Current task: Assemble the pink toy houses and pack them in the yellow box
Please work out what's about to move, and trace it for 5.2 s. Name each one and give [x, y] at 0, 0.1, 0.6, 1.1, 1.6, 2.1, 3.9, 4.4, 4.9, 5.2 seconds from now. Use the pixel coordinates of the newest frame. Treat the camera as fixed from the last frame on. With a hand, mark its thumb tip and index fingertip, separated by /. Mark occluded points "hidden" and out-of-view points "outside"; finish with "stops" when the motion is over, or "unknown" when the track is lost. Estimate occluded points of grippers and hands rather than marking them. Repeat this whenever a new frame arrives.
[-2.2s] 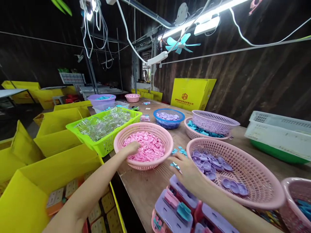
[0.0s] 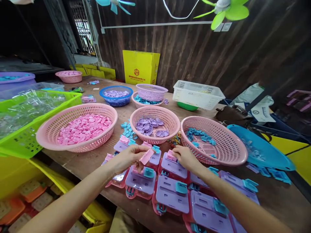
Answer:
pink plastic latch: [147, 156] [149, 153] [162, 168] [167, 178] [168, 182] [170, 180] hidden hidden hidden hidden
left hand: [153, 154]/[156, 154] [156, 152]/[159, 154] [167, 164]/[169, 163] [166, 179]/[163, 179] [169, 184]/[162, 182] [171, 186]/[164, 182] [89, 145]/[97, 142] [87, 133]/[91, 128] [70, 120]/[68, 122] [71, 121]/[70, 123]
right hand: [173, 152]/[173, 159] [173, 153]/[173, 159] [172, 157]/[164, 151] [168, 177]/[171, 185] [171, 179]/[170, 186] [175, 179]/[173, 185] [102, 136]/[100, 135] [106, 126]/[103, 128] [98, 135]/[96, 135] [105, 123]/[97, 123]

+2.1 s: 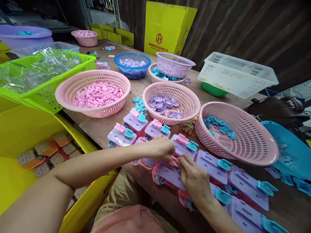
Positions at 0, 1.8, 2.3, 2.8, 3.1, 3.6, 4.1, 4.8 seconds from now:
pink plastic latch: hidden hidden hidden hidden hidden [125, 107] [214, 152] [233, 152]
pink plastic latch: hidden hidden hidden hidden hidden hidden [197, 143] [211, 142]
left hand: [174, 165]/[168, 160] [101, 112]/[108, 111] [99, 100]/[103, 96] [83, 84]/[81, 85] [83, 85]/[82, 86] [124, 105]/[125, 111] [216, 159]/[202, 151] [229, 154]/[221, 150]
right hand: [180, 161]/[176, 166] [113, 106]/[111, 105] [118, 97]/[114, 98] [109, 105]/[107, 104] [116, 93]/[109, 92] [127, 105]/[126, 103] [208, 152]/[205, 148] [230, 149]/[220, 150]

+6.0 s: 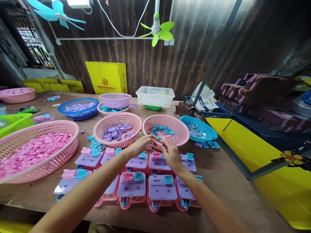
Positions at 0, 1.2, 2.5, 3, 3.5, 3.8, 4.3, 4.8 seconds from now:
pink plastic latch: [150, 145] [158, 173] hidden hidden hidden hidden hidden [157, 179]
pink plastic latch: hidden hidden hidden hidden hidden hidden [50, 144] [84, 138]
left hand: [157, 142]/[159, 143] [159, 178]/[157, 175] [41, 146]/[47, 141] [34, 171]/[41, 165] [30, 155]/[39, 148] [30, 148]/[36, 146] [27, 139]/[24, 146] [80, 142]/[79, 147]
right hand: [160, 147]/[156, 145] [159, 171]/[162, 180] [114, 148]/[119, 150] [58, 151]/[57, 152] [67, 160]/[62, 159] [65, 161]/[59, 163] [44, 148]/[47, 147] [80, 134]/[90, 141]

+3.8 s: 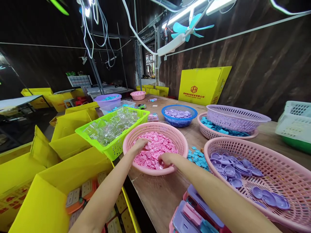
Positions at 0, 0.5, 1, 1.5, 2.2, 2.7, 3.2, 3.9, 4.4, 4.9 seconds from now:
pink plastic latch: hidden [162, 148] [256, 202] hidden hidden hidden hidden hidden hidden hidden
left hand: [150, 144]/[153, 144] [154, 138]/[151, 142] [264, 216]/[239, 209] unknown
right hand: [165, 170]/[159, 167] [159, 151]/[161, 150] [279, 208]/[257, 210] unknown

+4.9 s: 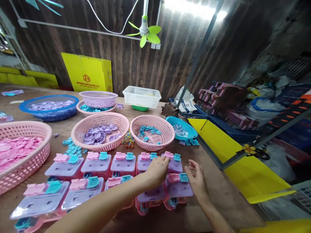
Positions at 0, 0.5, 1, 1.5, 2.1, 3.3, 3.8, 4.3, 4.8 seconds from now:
pink plastic latch: [174, 177] [173, 179] [177, 184] [176, 185] stops
pink toy house with purple lid: [179, 189] [175, 191] [178, 196] [177, 198] [180, 197] stops
left hand: [164, 170]/[169, 164] [168, 159]/[170, 158] [168, 161]/[167, 160] [161, 157]/[164, 151] [147, 184]/[157, 176] unknown
right hand: [186, 168]/[187, 162] [174, 184]/[185, 172] [179, 188]/[187, 175] [178, 191]/[186, 178] [184, 177]/[181, 172] [140, 132]/[141, 125] [149, 143]/[146, 140] [155, 140]/[149, 138] [162, 138]/[157, 134]

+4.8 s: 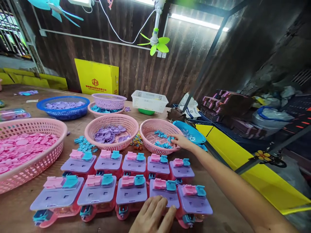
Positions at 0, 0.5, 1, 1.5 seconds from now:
left hand: [165, 213]/[173, 206] [153, 208]/[164, 193] [156, 200]/[167, 187] [152, 198]/[162, 188]
right hand: [172, 140]/[166, 136] [174, 141]/[169, 136] [186, 145]/[184, 141] [176, 133]/[179, 134]

